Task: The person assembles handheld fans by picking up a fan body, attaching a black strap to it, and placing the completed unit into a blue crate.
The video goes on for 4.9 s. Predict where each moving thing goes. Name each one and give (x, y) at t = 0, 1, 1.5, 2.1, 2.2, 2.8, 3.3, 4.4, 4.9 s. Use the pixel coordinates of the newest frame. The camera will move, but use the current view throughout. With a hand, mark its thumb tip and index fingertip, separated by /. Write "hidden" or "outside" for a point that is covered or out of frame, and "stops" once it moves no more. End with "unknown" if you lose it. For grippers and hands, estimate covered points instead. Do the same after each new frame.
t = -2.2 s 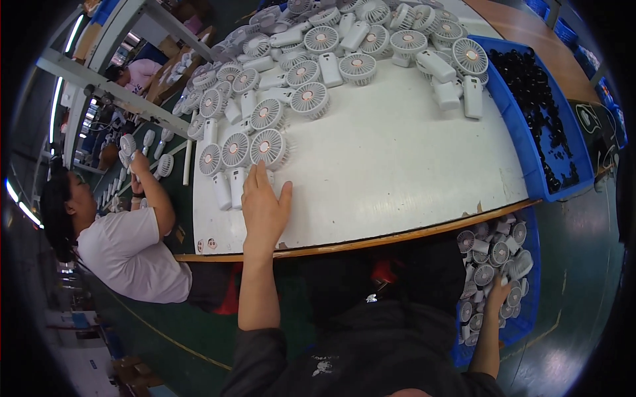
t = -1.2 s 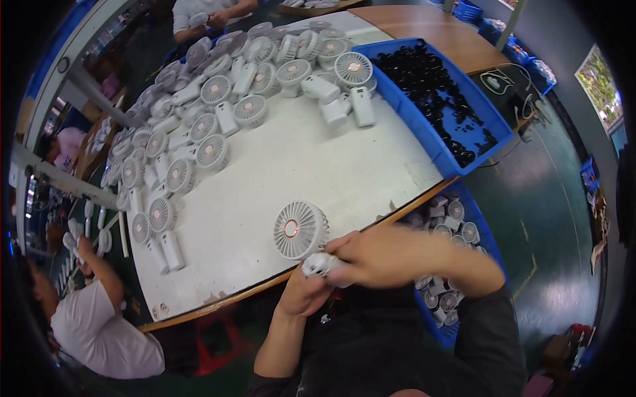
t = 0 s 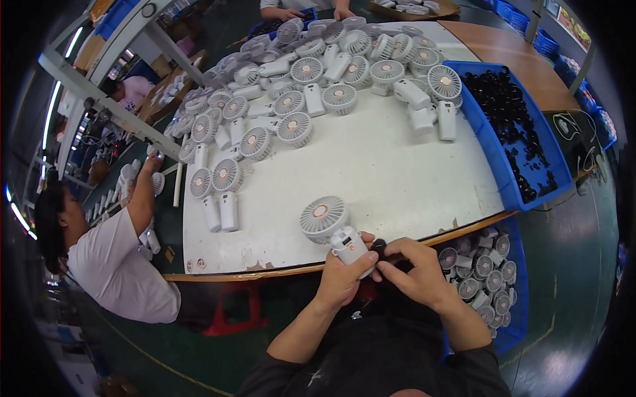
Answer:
white handheld fan: (335, 230) (428, 251) (492, 286) (509, 298) (509, 298) (509, 298) (509, 298) hidden hidden
white handheld fan: (228, 188) (228, 188) (227, 181) (366, 241) (367, 237) (352, 221) (339, 224) (485, 254) (484, 269)
black strap clip: hidden hidden hidden hidden hidden hidden (373, 243) (478, 269) hidden
left hand: (372, 254)/(369, 235) (395, 254)/(360, 189) (238, 195)/(211, 180) (330, 219)/(358, 219) (340, 215)/(372, 219) (367, 269)/(367, 255) (372, 247)/(370, 228) (270, 188)/(234, 170) (220, 203)/(194, 191)
right hand: (383, 267)/(388, 251) (406, 290)/(407, 258) (484, 297)/(493, 292) (352, 286)/(366, 264) (361, 279)/(373, 257) (515, 148)/(511, 138) (388, 255)/(382, 236) (458, 269)/(467, 254) (479, 284)/(485, 279)

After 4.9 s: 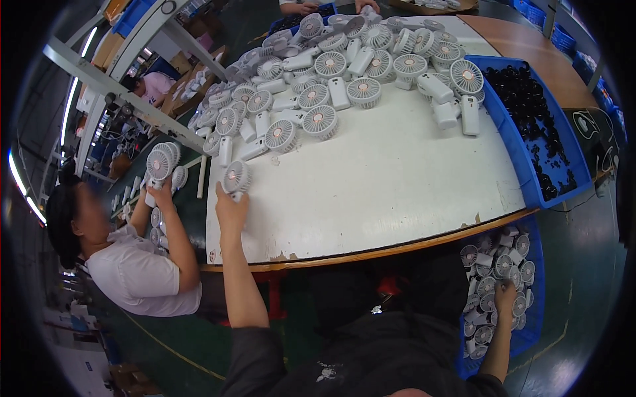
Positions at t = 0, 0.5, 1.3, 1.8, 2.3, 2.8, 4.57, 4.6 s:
white handheld fan: (236, 183) (372, 243) (384, 228) (385, 222) (375, 224) (390, 238) (516, 338) (517, 334)
white handheld fan: hidden hidden (287, 197) (287, 197) (287, 197) (287, 197) (263, 197) (260, 199)
black strap clip: hidden hidden hidden (522, 152) (410, 259) (394, 249) hidden hidden
left hand: (246, 195)/(220, 183) (343, 230)/(363, 216) (398, 275)/(401, 261) (416, 263)/(414, 247) (405, 259)/(406, 246) (410, 275)/(410, 270) (264, 213)/(256, 196) (266, 213)/(256, 198)
right hand: (498, 285)/(504, 280) (373, 291)/(380, 262) (536, 166)/(536, 160) (530, 160)/(529, 152) (418, 266)/(417, 263) (411, 260)/(407, 241) (506, 341)/(508, 344) (508, 339)/(511, 341)

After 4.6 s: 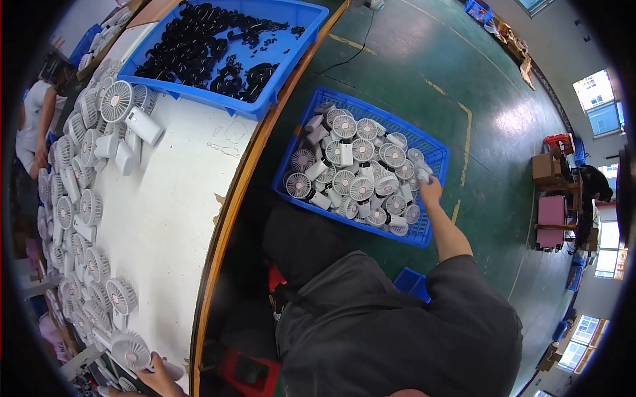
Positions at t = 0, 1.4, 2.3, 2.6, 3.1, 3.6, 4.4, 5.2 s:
white handheld fan: (136, 354) (176, 317) (188, 298) (176, 312) (215, 263) (258, 238) (422, 167) hidden
white handheld fan: (121, 300) (121, 300) (121, 300) (121, 300) (121, 300) (121, 300) (122, 304) (206, 297)
black strap clip: hidden hidden (189, 312) (188, 322) (236, 285) hidden hidden hidden
left hand: (151, 354)/(139, 352) (229, 329)/(216, 317) (230, 311)/(228, 299) (182, 325)/(205, 290) (245, 304)/(176, 279) (233, 307)/(221, 285) (136, 318)/(118, 310) (175, 300)/(205, 273)
right hand: (421, 181)/(427, 177) (237, 63)/(239, 57) (202, 311)/(187, 303) (208, 324)/(177, 319) (234, 305)/(215, 290) (264, 281)/(232, 262) (411, 168)/(417, 162) (239, 328)/(229, 310)

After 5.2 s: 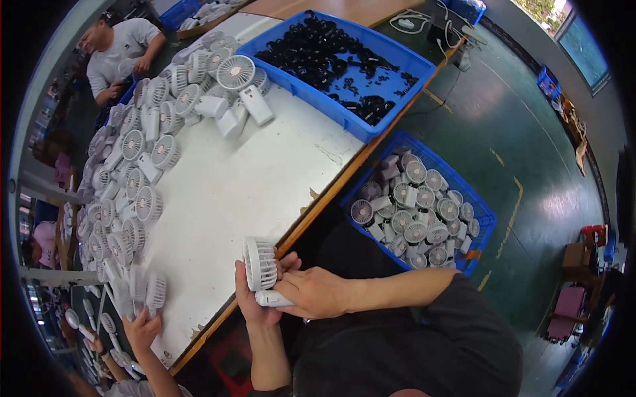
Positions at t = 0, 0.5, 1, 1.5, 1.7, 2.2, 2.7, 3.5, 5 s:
white handheld fan: (262, 273) (220, 271) (226, 273) (226, 280) (217, 281) (241, 277) (240, 268) (445, 214) hidden
white handheld fan: hidden (175, 289) (175, 289) (175, 289) (175, 289) (175, 289) (175, 289) (175, 289) (268, 293)
black strap clip: hidden hidden hidden (278, 264) (270, 273) (245, 284) hidden hidden hidden
left hand: (231, 265)/(274, 251) (265, 307)/(256, 282) (279, 289)/(272, 278) (279, 276)/(262, 259) (269, 281)/(258, 265) (260, 299)/(287, 280) (266, 279)/(273, 251) (174, 302)/(161, 281) (235, 282)/(272, 272)
right hand: (281, 311)/(280, 292) (353, 99)/(350, 96) (364, 80)/(359, 80) (272, 259)/(272, 260) (277, 270)/(268, 261) (266, 283)/(242, 276) (277, 295)/(255, 259) (429, 220)/(425, 216) (285, 329)/(280, 308)

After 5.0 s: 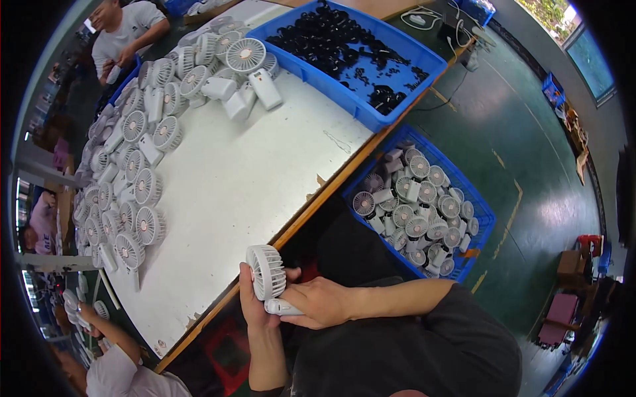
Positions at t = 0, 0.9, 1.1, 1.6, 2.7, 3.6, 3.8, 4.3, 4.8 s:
white handheld fan: (269, 281) (212, 268) (216, 267) (217, 272) (309, 216) (464, 251) stops
white handheld fan: (130, 255) (130, 255) (130, 255) (130, 255) (130, 255) (130, 255) (130, 255) (130, 255) (151, 275)
black strap clip: hidden (317, 134) (276, 263) (249, 266) hidden hidden hidden hidden hidden
left hand: (236, 269)/(275, 259) (275, 281)/(266, 268) (284, 275)/(273, 256) (282, 283)/(283, 268) (305, 277)/(298, 251) (314, 280)/(310, 258) (274, 285)/(267, 263) (150, 264)/(129, 260) (158, 277)/(133, 262)
right hand: (286, 319)/(282, 298) (318, 125)/(312, 120) (281, 264)/(271, 256) (270, 275)/(256, 262) (314, 255)/(291, 234) (455, 263)/(466, 263) (436, 255)/(440, 255) (378, 230)/(378, 225) (322, 252)/(316, 235)

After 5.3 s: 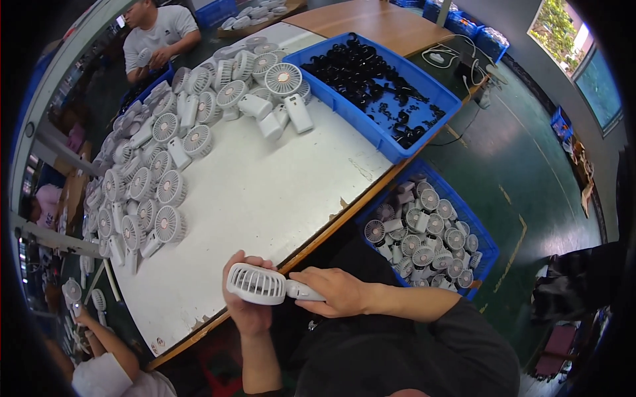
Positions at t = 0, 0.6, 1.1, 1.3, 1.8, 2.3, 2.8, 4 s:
white handheld fan: (268, 286) (259, 243) (253, 247) (247, 247) (263, 265) (269, 265) (334, 233) (472, 268)
black strap clip: hidden hidden hidden (324, 197) (295, 263) (317, 261) (339, 259) hidden
left hand: (223, 296)/(239, 252) (299, 288)/(299, 267) (304, 273)/(301, 254) (297, 260)/(289, 237) (310, 290)/(309, 274) (272, 266)/(306, 252) (320, 281)/(284, 245) (155, 243)/(143, 225)
right hand: (302, 305)/(292, 277) (389, 114)/(394, 108) (388, 100)/(383, 88) (337, 198)/(325, 174) (312, 263)/(293, 254) (303, 283)/(275, 263) (325, 267)/(311, 250) (461, 281)/(462, 282)

